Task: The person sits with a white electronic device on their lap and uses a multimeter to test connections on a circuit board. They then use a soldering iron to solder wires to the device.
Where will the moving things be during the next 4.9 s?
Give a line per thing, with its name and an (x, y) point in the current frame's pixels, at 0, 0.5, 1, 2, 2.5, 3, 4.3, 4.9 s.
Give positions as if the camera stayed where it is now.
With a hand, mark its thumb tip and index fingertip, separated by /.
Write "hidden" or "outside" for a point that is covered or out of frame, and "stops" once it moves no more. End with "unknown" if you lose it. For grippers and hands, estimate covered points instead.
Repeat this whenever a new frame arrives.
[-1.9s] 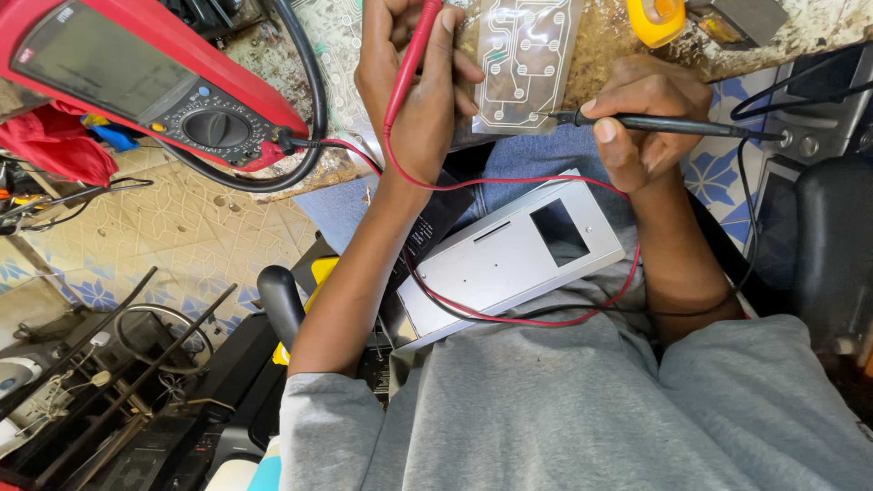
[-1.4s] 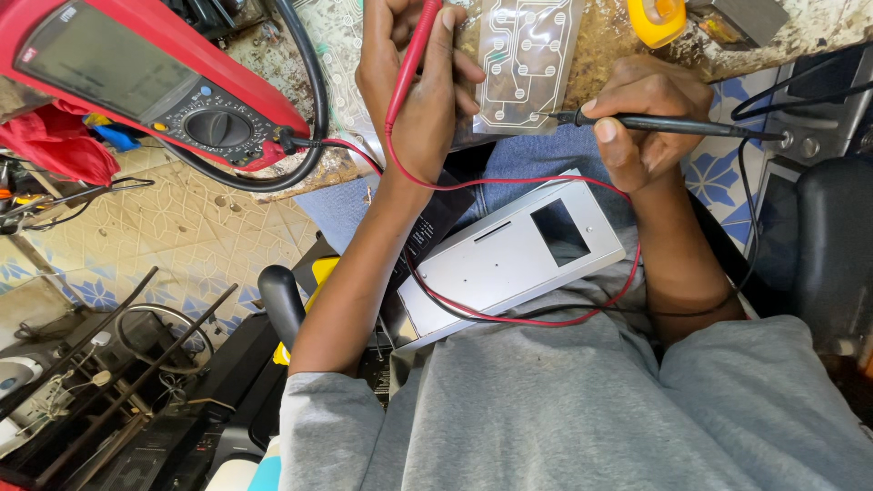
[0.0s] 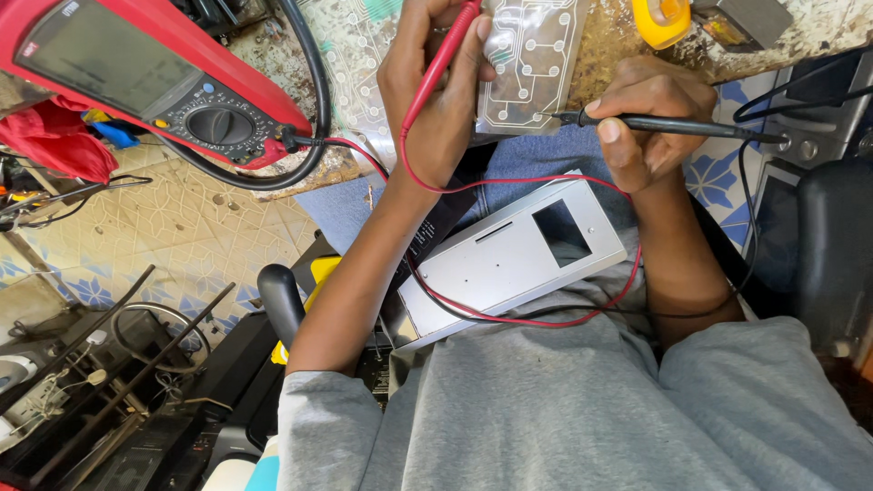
red multimeter probe: (441, 64) (446, 60) (425, 52) (358, 50) (320, 35) (304, 33) (333, 5) (333, 8)
left hand: (480, 20)/(474, 3) (485, 16)/(484, 10) (473, 22)/(467, 4) (380, 50)/outside (338, 16)/outside outside outside outside
right hand: (608, 120)/(591, 104) (609, 120)/(591, 106) (608, 120)/(591, 107) (614, 120)/(596, 112) (612, 121)/(594, 113) (608, 116)/(593, 108) (605, 116)/(594, 107) (635, 114)/(624, 95)

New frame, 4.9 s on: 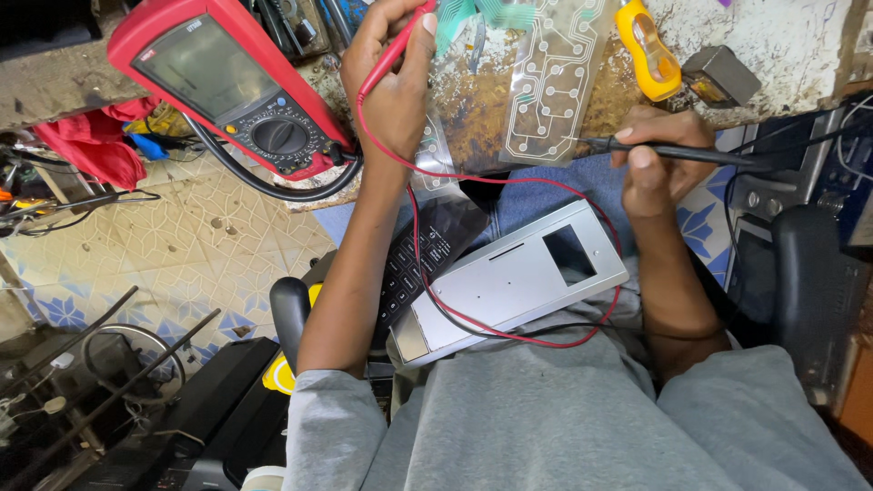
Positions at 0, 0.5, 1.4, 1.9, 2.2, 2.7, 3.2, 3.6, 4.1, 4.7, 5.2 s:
black multimeter probe: (666, 150) (553, 64) (506, 35) (579, 58) (638, 168) (636, 190) stops
right hand: (640, 149)/(629, 135) (545, 62)/(507, 42) (475, 50)/(469, 2) (546, 86)/outside (591, 153)/(609, 122) (592, 176)/(596, 165) stops

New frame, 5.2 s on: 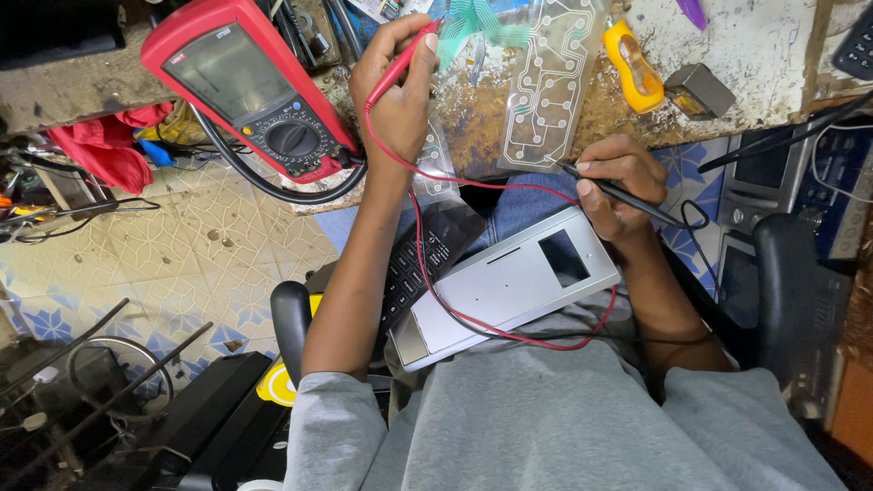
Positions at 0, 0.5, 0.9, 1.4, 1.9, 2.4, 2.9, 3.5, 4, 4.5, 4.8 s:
red multimeter probe: (401, 63) (402, 64) (402, 63) (402, 63) (403, 62) (403, 63) (403, 62) (391, 64) (365, 67) (506, 301) (508, 327)
black multimeter probe: (621, 194) (620, 194) (621, 194) (621, 195) (624, 191) (624, 192) (625, 191) (625, 182) (619, 181) (624, 214) (516, 203)
left hand: (429, 39)/(429, 23) (429, 40)/(432, 25) (428, 38)/(429, 23) (428, 40)/(431, 24) (428, 40)/(431, 24) (429, 41)/(432, 25) (429, 40)/(432, 25) (420, 35)/(420, 15) (397, 32)/(400, 14) (553, 279)/(573, 251) (494, 322)/(510, 300)
right hand: (586, 180)/(585, 172) (586, 179)/(585, 174) (585, 181)/(584, 173) (586, 181)/(585, 173) (590, 180)/(588, 172) (589, 181)/(587, 173) (589, 181)/(588, 172) (597, 187)/(593, 175) (596, 185)/(591, 177) (618, 227)/(617, 209) (581, 249)/(562, 226)

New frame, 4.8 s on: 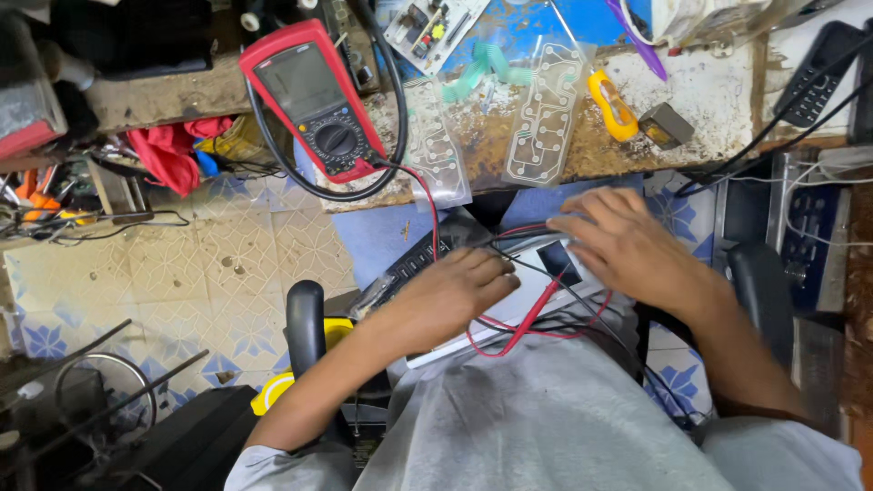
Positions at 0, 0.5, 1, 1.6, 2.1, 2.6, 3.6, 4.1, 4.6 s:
small coil of solder wire: hidden hidden hidden hidden (438, 223) (436, 226) (436, 235) (443, 242) (450, 249)
left hand: (495, 304)/(510, 286) (276, 147)/(252, 124) (300, 159)/(263, 130) (361, 206)/(345, 180) (436, 244)/(431, 208) (431, 235)/(427, 211) (426, 227)/(432, 238) (438, 231)/(441, 240) (444, 239)/(444, 248)
right hand: (573, 249)/(556, 227) (484, 216)/(474, 200) (381, 117)/(392, 96) (408, 155)/(401, 131) (451, 229)/(456, 198) (450, 228)/(453, 203) (454, 222)/(443, 210) (450, 232)/(446, 231) (455, 230)/(457, 229)

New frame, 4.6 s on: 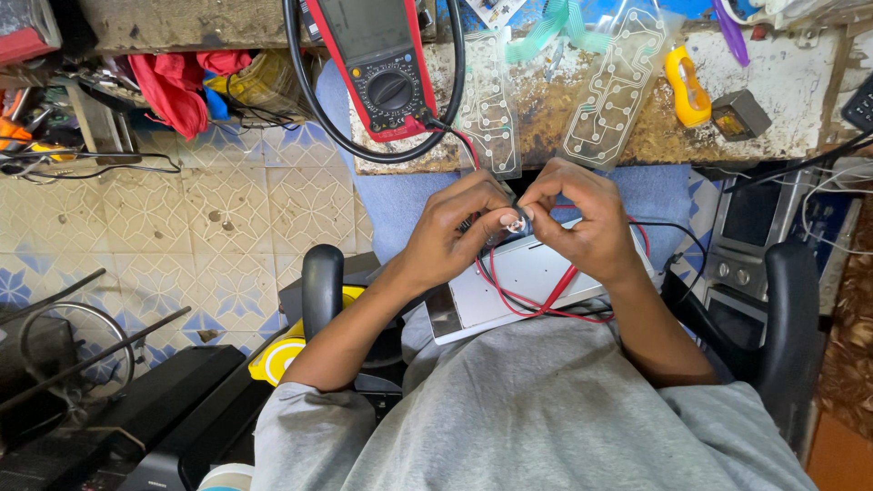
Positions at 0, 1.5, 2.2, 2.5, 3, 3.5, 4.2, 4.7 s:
small coil of solder wire: (516, 224) (510, 208) (506, 202) (505, 199) (519, 216) (500, 195) (509, 208) (522, 220)
left hand: (514, 212)/(509, 222) (507, 197)/(502, 212) (504, 190)/(497, 207) (502, 190)/(495, 205) (521, 209)/(513, 215) (494, 185)/(492, 203) (507, 198)/(505, 213) (525, 210)/(516, 217)
right hand: (521, 203)/(523, 203) (526, 214)/(522, 224) (517, 209)/(516, 208) (516, 204)/(510, 207) (528, 197)/(524, 201) (521, 213)/(517, 219) (532, 197)/(532, 206) (552, 201)/(551, 203)

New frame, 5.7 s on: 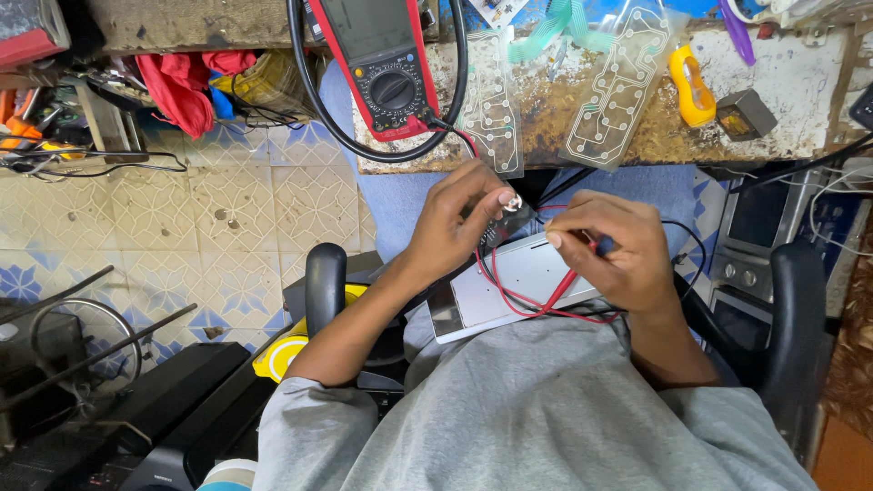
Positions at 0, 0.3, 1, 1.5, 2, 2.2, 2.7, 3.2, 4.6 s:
small coil of solder wire: (511, 202) (534, 240) (485, 188) (504, 188) (517, 199) (534, 228) (532, 251) (490, 205) (483, 171)
left hand: (510, 191)/(508, 204) (540, 232)/(529, 237) (478, 179)/(483, 198) (501, 176)/(496, 195) (518, 191)/(509, 202) (538, 221)/(530, 224) (541, 245)/(533, 255) (485, 190)/(487, 211) (478, 162)/(486, 185)
right hand: (549, 231)/(547, 237) (571, 193)/(563, 198) (547, 209)/(550, 220) (539, 253)/(540, 263) (544, 252)/(543, 254) (588, 212)/(581, 211) (582, 166)/(582, 169) (570, 194)/(570, 199) (552, 245)/(552, 258)

